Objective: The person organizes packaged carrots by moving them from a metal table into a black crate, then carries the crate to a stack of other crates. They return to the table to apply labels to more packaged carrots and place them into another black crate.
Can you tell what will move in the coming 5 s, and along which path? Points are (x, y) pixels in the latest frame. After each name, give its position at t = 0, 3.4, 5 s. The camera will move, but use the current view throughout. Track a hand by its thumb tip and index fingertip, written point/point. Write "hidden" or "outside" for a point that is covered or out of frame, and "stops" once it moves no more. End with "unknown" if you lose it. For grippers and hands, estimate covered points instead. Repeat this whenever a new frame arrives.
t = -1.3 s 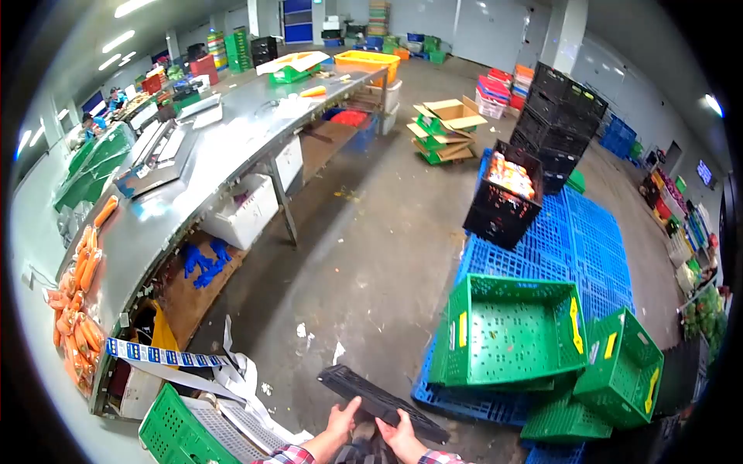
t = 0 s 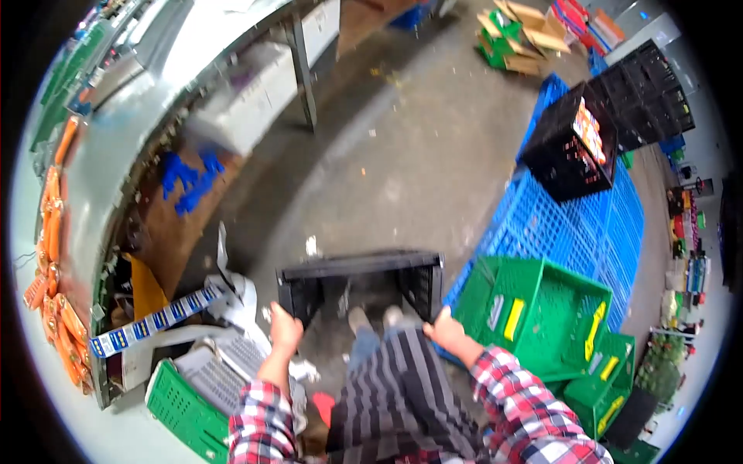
black folding crate: (360, 284) hidden (388, 370)

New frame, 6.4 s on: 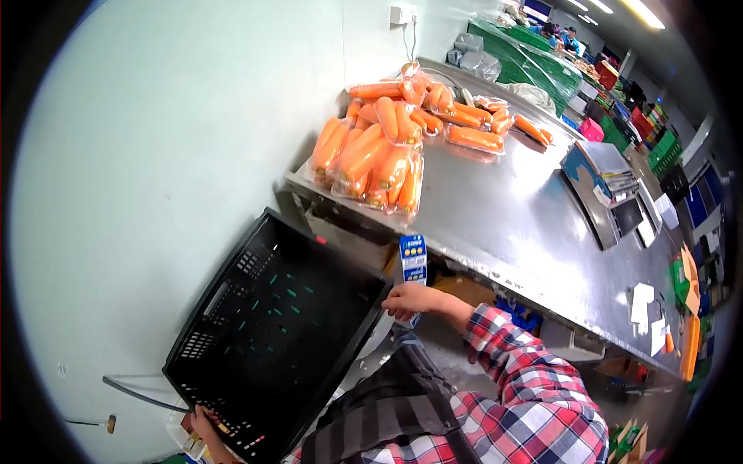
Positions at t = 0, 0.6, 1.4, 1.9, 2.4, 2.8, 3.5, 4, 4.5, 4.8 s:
pack of two carrots: (360, 153) (360, 153) (371, 140) (342, 167) (306, 203) (273, 238) (310, 276) stops
pack of two carrots: (397, 121) (401, 109) (434, 187) (433, 195) (433, 205) (330, 294) (296, 303) stops
pack of two carrots: (330, 145) (330, 145) (330, 145) (330, 145) (330, 145) (330, 145) (330, 145) (331, 148) (330, 144) (316, 154)
pack of two carrots: hidden hidden (392, 124) (392, 124) (392, 124) (392, 124) (392, 120) (389, 129) (398, 136) (412, 132)
left hand: (194, 404)/(199, 408) (371, 214)/(368, 203) (382, 155)/(362, 148) unknown
right hand: (384, 305)/(388, 309) (405, 119)/(413, 125) (444, 197)/(435, 202) unknown

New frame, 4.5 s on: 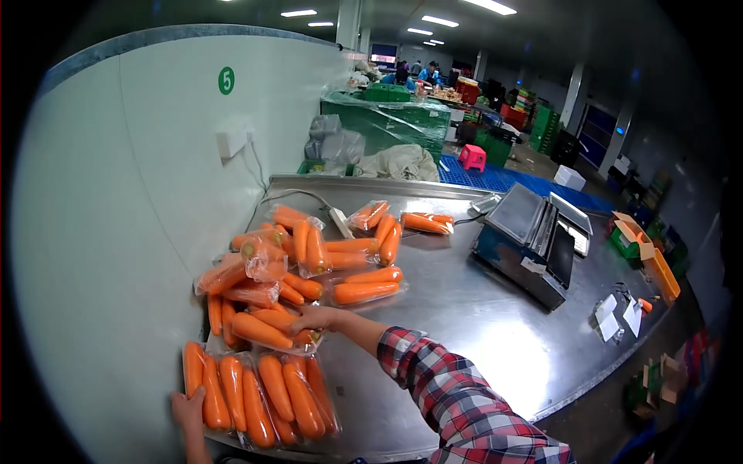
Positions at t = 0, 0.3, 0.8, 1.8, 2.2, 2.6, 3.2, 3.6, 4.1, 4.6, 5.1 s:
pack of two carrots: (204, 386) (197, 432) outside outside stops
pack of two carrots: (273, 329) (283, 346) (277, 456) outside outside stops
pack of two carrots: (293, 396) (293, 396) (293, 396) (293, 396) (300, 384) outside hidden outside hidden hidden hidden
pack of two carrots: hidden hidden hidden hidden hidden (280, 435) (306, 400) (325, 400) outside hidden hidden
left hand: (199, 387)/(186, 397) (190, 444)/(191, 437) outside outside unknown
right hand: (293, 331)/(289, 326) (316, 366)/(311, 351) outside (319, 398)/(332, 386) (305, 399)/(313, 391) outside (314, 394)/(325, 398) (335, 394)/(337, 392) outside outside outside

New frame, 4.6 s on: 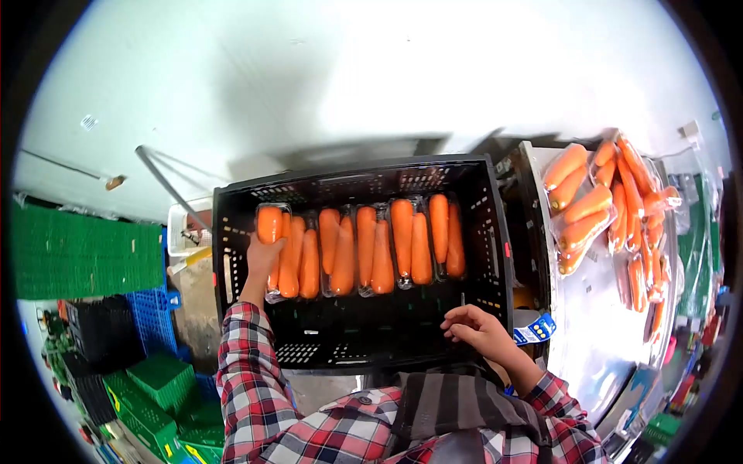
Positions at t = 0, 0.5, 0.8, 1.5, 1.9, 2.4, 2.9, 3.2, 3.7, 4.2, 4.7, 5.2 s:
pack of two carrots: (273, 248) (277, 256) (277, 254) (272, 243) (278, 246) (296, 248) (296, 248) (296, 248) (296, 248) hidden hidden hidden
pack of two carrots: (586, 215) (586, 215) (586, 215) (586, 215) (586, 215) (586, 215) (588, 225) (566, 230) (435, 276) (559, 300) (545, 414) (528, 434)
pack of two carrots: (574, 253) (574, 253) (574, 253) (574, 253) (574, 253) (574, 253) (593, 257) (617, 241) (567, 236) (589, 364) (563, 439) (562, 449)
left hand: (284, 240)/(259, 227) (288, 247)/(268, 243) (293, 251)/(261, 236) (288, 250)/(283, 232) (301, 241)/(290, 224) (503, 207)/(505, 197) (582, 236)/(577, 208) (586, 259)/(579, 220) (464, 298)/(450, 261) (590, 315)/(588, 300) (572, 426)/(566, 413) (628, 296)/(623, 286)
right hand: (454, 328)/(447, 317) (463, 312)/(458, 308) (457, 315)/(451, 312) (460, 317)/(455, 314) (465, 321)/(459, 316) (607, 249)/(602, 247) (616, 220)/(612, 213) (622, 244)/(615, 232) (574, 237)/(570, 242) (597, 372)/(591, 369) (566, 447)/(562, 444) (602, 427)/(601, 426)

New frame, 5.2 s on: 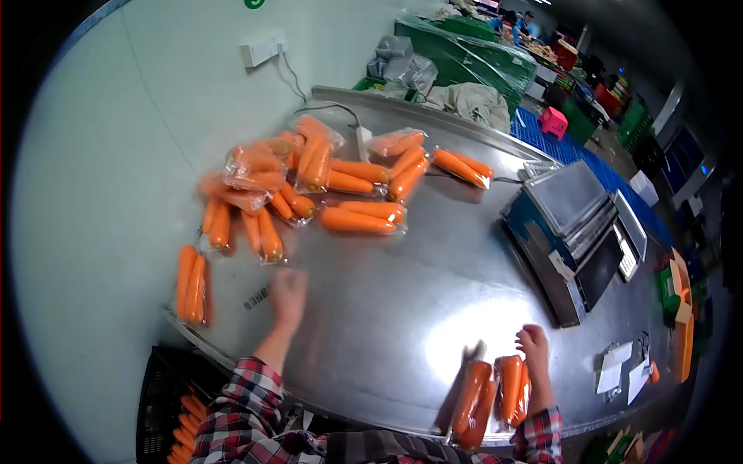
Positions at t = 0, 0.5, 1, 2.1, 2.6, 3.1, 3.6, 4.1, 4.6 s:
pack of two carrots: (474, 404) (474, 404) (474, 404) (474, 404) (509, 388) (530, 380) stops
pack of two carrots: (513, 390) (513, 390) (513, 390) (528, 389) (556, 388) stops
pack of two carrots: (262, 233) (264, 237) (289, 284) (429, 382) (458, 382) (462, 376) stops
pack of two carrots: (362, 217) (360, 226) (388, 332) (489, 382) stops
pack of two carrots: hidden hidden hidden (291, 261) (291, 261) (291, 261) (292, 259) (291, 302) (398, 376)
pack of two carrots: (313, 161) (313, 161) (313, 161) (313, 161) (313, 161) (313, 161) (318, 166) (378, 279) (434, 388)
left hand: (303, 275)/(295, 274) (263, 230)/(254, 235) (279, 292)/(285, 296) (434, 379)/(418, 341) (453, 383)/(436, 357) (375, 324)/(370, 303) (285, 282)/(286, 248) (280, 310)/(291, 298) (394, 386)/(395, 373)
right hand: (520, 333)/(522, 328) (352, 220)/(372, 209) (386, 351)/(410, 340) (514, 379)/(529, 362) (512, 377)/(521, 362) (495, 346)/(509, 326) (311, 172)/(317, 176) (384, 291)/(378, 295) (422, 415)/(428, 420)

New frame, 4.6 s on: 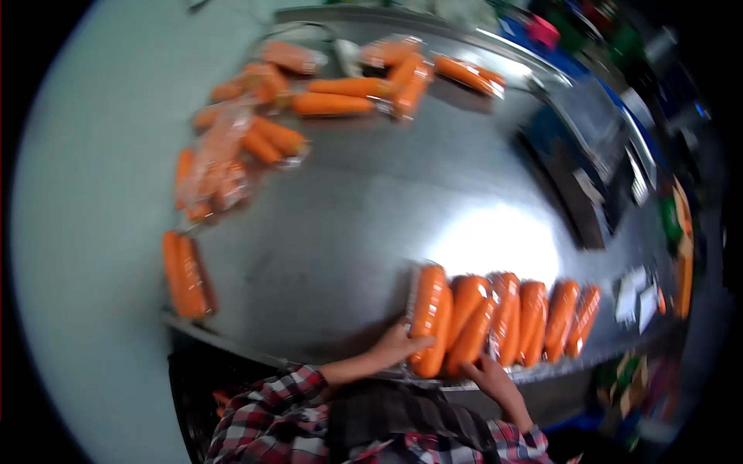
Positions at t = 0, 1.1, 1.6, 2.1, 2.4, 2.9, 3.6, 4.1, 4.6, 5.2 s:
pack of two carrots: (221, 145) (241, 194) (470, 211) stops
pack of two carrots: (340, 96) (409, 161) (538, 210) (494, 144) stops
pack of two carrots: (409, 84) (409, 84) (409, 84) (406, 83) (410, 106) (414, 171) stops
pack of two carrots: (274, 140) (274, 140) (274, 140) (264, 133) (264, 141) (263, 157) (287, 182) (297, 192) (299, 197) (293, 200)
pack of two carrots: (389, 52) (389, 52) (389, 52) (389, 52) (389, 52) (385, 51) (413, 47) (359, 183) stops
pack of two carrots: (469, 75) (469, 75) (469, 75) (469, 75) (469, 75) (469, 75) (469, 75) (469, 75) (466, 80) (473, 118)
pack of two carrots: (230, 186) (230, 186) (230, 186) (230, 186) (230, 186) (230, 186) (230, 186) (230, 186) (230, 186) (212, 161)
left hand: (432, 338)/(429, 319) (228, 216)/(234, 185) (467, 216)/(464, 215) (312, 154)/(297, 126) (302, 162)/(292, 138) (288, 170)/(262, 140) (305, 208)/(290, 173) (362, 224)/(348, 190) (362, 219)/(344, 190) (246, 180)/(217, 159)
right hand: (464, 363)/(469, 365) (421, 203)/(434, 156) (524, 216)/(542, 204) (397, 89)/(428, 75) (405, 121)/(429, 99) (382, 77)/(384, 51) (424, 7)/(424, 14) (416, 80)/(416, 71) (482, 98)/(480, 70) (463, 150)/(479, 130)

